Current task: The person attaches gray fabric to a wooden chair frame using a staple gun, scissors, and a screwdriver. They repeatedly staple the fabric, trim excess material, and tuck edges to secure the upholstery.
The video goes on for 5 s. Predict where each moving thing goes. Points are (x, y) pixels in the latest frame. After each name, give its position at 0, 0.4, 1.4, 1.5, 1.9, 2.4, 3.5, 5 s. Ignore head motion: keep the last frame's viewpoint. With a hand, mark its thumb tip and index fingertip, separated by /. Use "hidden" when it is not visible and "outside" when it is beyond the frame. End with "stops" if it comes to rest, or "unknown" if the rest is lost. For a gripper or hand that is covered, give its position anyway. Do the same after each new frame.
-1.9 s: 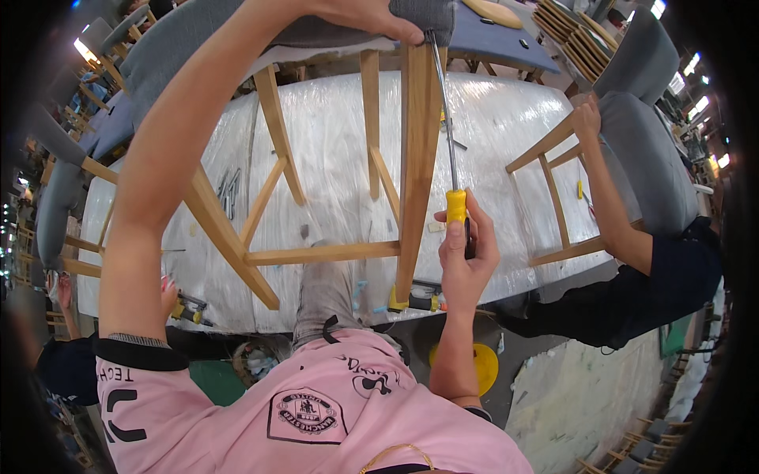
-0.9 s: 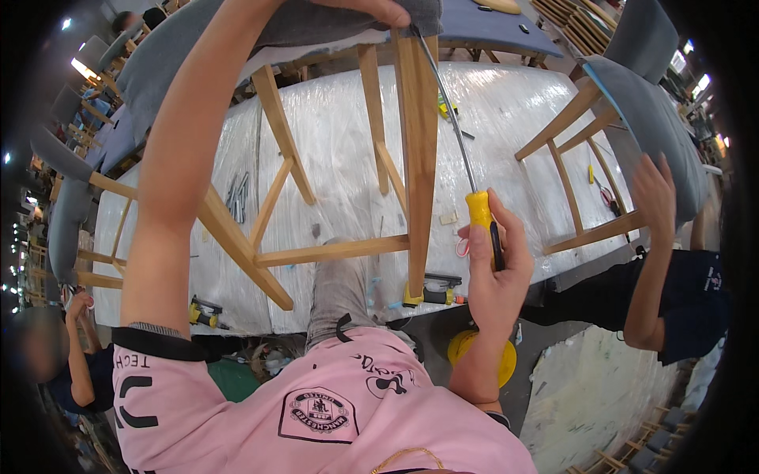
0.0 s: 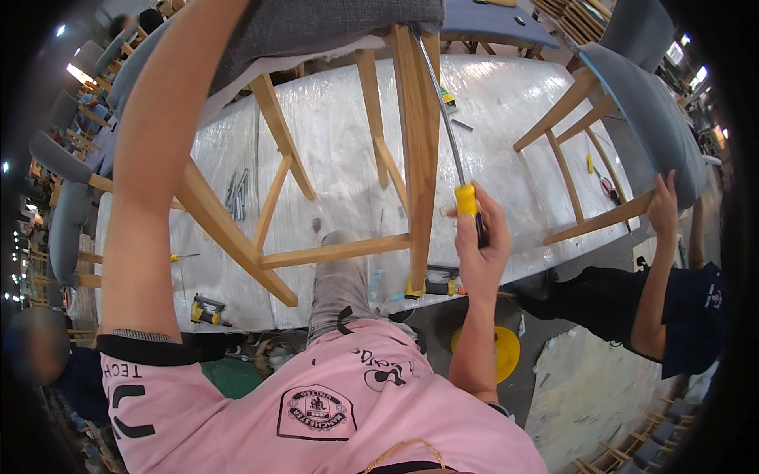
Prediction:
yellow-handled screwdriver: (461, 172) (475, 179) (471, 182) (470, 183) (468, 179) (460, 168) (447, 177) (447, 160)
wooden chair with gray fabric: (338, 97) (341, 94) (346, 96) (349, 92) (350, 93) (339, 96) (359, 96) (358, 92)
left hand: outside outside (435, 9)/outside (435, 9)/outside (441, 8)/outside (441, 6)/outside (465, 28)/(449, 21) (453, 47)/(446, 24)
right hand: (459, 214)/(469, 188) (475, 222)/(484, 194) (467, 222)/(482, 198) (469, 228)/(482, 202) (470, 224)/(485, 196) (459, 209)/(473, 184) (443, 215)/(459, 191) (443, 193)/(456, 170)

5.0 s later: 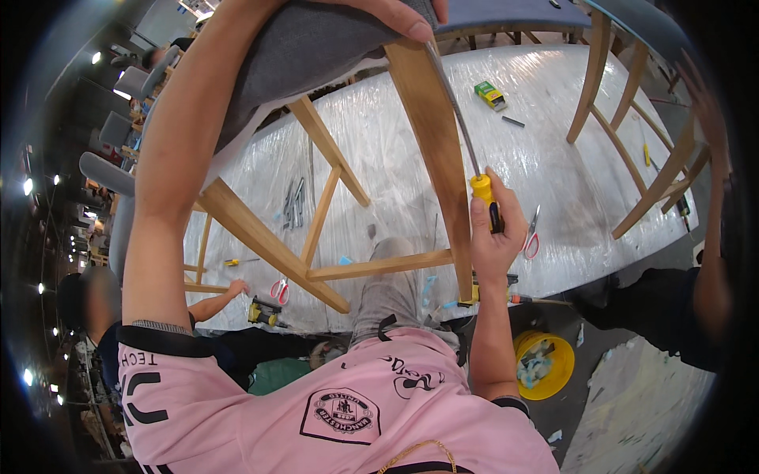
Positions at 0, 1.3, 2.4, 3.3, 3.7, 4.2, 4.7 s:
yellow-handled screwdriver: (474, 162) (471, 167) (474, 164) (429, 181) (419, 177) (409, 170) (433, 270)
wooden chair with gray fabric: (350, 107) (346, 109) (358, 99) (362, 91) stops
left hand: (432, 39)/(431, 16) (457, 23)/(429, 16) (461, 12)/(446, 23) (433, 17)/(440, 21) (437, 15)/(443, 21) (443, 19)/(450, 26) (451, 33)/(446, 25)
right hand: (472, 199)/(485, 173) (471, 204)/(487, 176) (471, 199)/(487, 174) (421, 226)/(439, 197) (406, 221)/(424, 193) (395, 211)/(402, 185) (425, 263)/(429, 243)

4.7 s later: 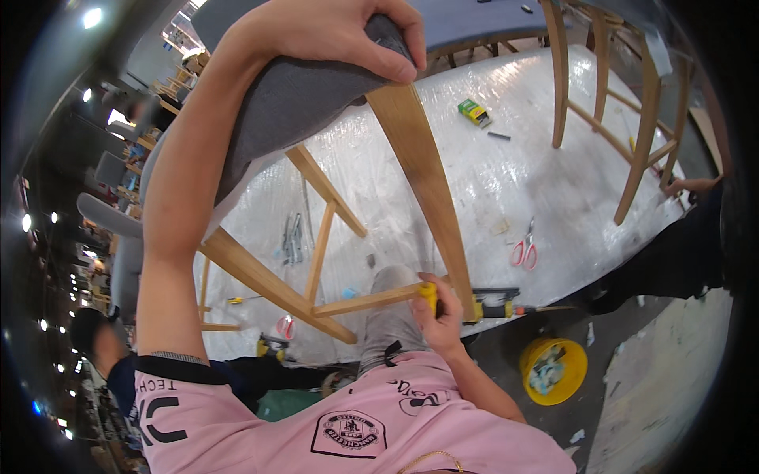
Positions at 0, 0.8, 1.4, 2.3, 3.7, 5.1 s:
yellow-handled screwdriver: (429, 296) (241, 9) outside (380, 128) (219, 162) outside
wooden chair with gray fabric: (338, 140) (298, 151) (309, 131) (279, 146) (259, 163) (253, 156)
left hand: (414, 70)/(410, 61) (198, 78)/(199, 74) (210, 61)/(209, 62) (178, 65)/(183, 86) (177, 62)/(188, 80) (186, 79)/(188, 88)
right hand: (420, 291)/(423, 271) outside outside (456, 156)/(456, 112) (441, 134)/(411, 77) outside

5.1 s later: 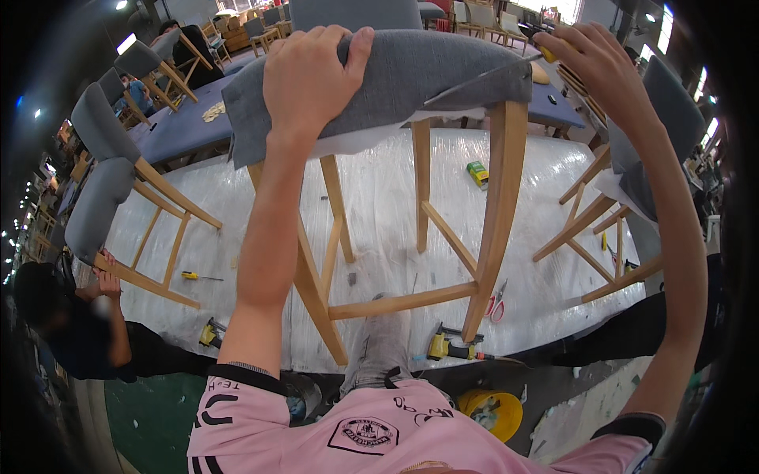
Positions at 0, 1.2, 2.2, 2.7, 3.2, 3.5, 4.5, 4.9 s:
yellow-handled screwdriver: (522, 59) (432, 271) stops
wooden chair with gray fabric: (385, 154) (411, 145) (415, 170) (405, 170) (401, 158) (412, 166) (385, 143) (417, 163)
yellow and black pneumatic staple gun: (454, 346) (454, 346) (454, 346) (454, 346) (454, 346) (454, 346) (452, 340) (480, 357)
left hand: (369, 37)/(343, 42) (365, 27)/(334, 24) (377, 42)/(346, 31) (437, 49)/(404, 36) (438, 54)/(405, 33) (441, 53)/(405, 31) (410, 73)/(409, 15) (494, 34)/(423, 24)
right hand: (575, 58)/(539, 37) (613, 283)/(607, 262) (586, 395)/(575, 395) (433, 311)/(434, 305) (416, 119)/(425, 115) (428, 123)/(434, 123) (454, 338)/(446, 343) (484, 352)/(476, 351)

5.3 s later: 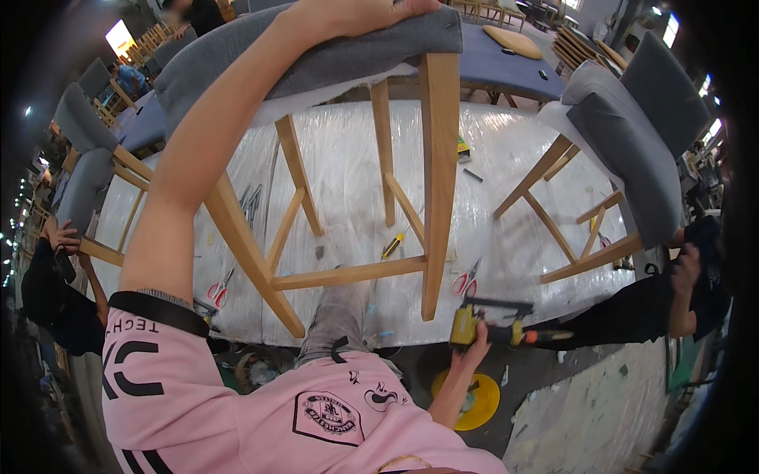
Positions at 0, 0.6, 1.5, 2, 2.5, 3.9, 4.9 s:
wooden chair with gray fabric: (334, 128) (332, 138) (338, 170) (321, 166) (331, 155) (310, 154) (310, 183)
yellow and black pneumatic staple gun: (489, 325) (498, 215) (458, 224) (477, 180) (480, 207) (458, 170) (435, 222)
left hand: (430, 9)/outside (422, 91)/(441, 18) (408, 116)/(469, 55) (432, 38)/outside (406, 90)/(421, 6) (390, 41)/outside (355, 113)/(404, 49)
right hand: (480, 324)/(486, 319) (448, 196)/(476, 207) (438, 213)/(430, 195) (420, 166)/(443, 168) (419, 187)/(445, 192) (407, 168)/(425, 170) (381, 210)/(397, 217)

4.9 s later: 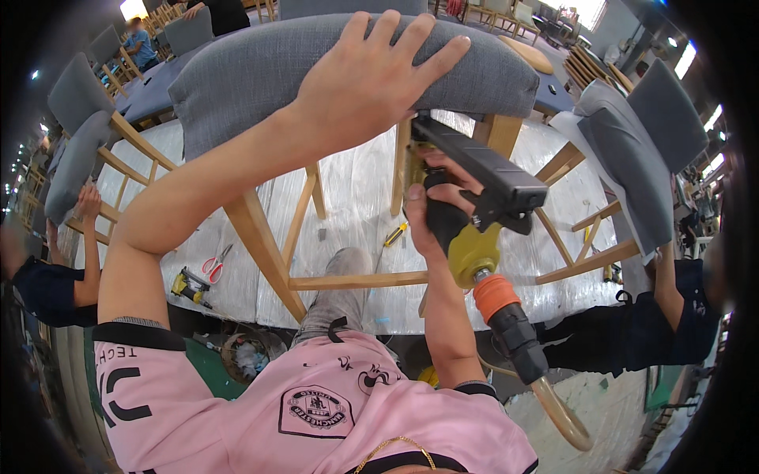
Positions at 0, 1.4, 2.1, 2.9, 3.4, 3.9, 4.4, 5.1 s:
wooden chair with gray fabric: (356, 148) (345, 138) (341, 126) (336, 80) (345, 89) (351, 116) (354, 126) (375, 131)
yellow and black pneumatic staple gun: (465, 201) (445, 185) (431, 165) (468, 143) (454, 147) (477, 125) (476, 129) (471, 172)
left hand: (404, 93)/(467, 44) (405, 88)/(422, 16) (367, 84)/(426, 28) outside outside (408, 4)/outside (436, 45)/outside (409, 81)/(440, 17)
right hand: (417, 184)/(434, 192) (396, 173)/(401, 185) (381, 167)/(397, 150) (428, 144)/(445, 142) (418, 146)/(431, 145) (432, 124)/(450, 123) (427, 122)/(447, 121) (426, 158)/(436, 147)

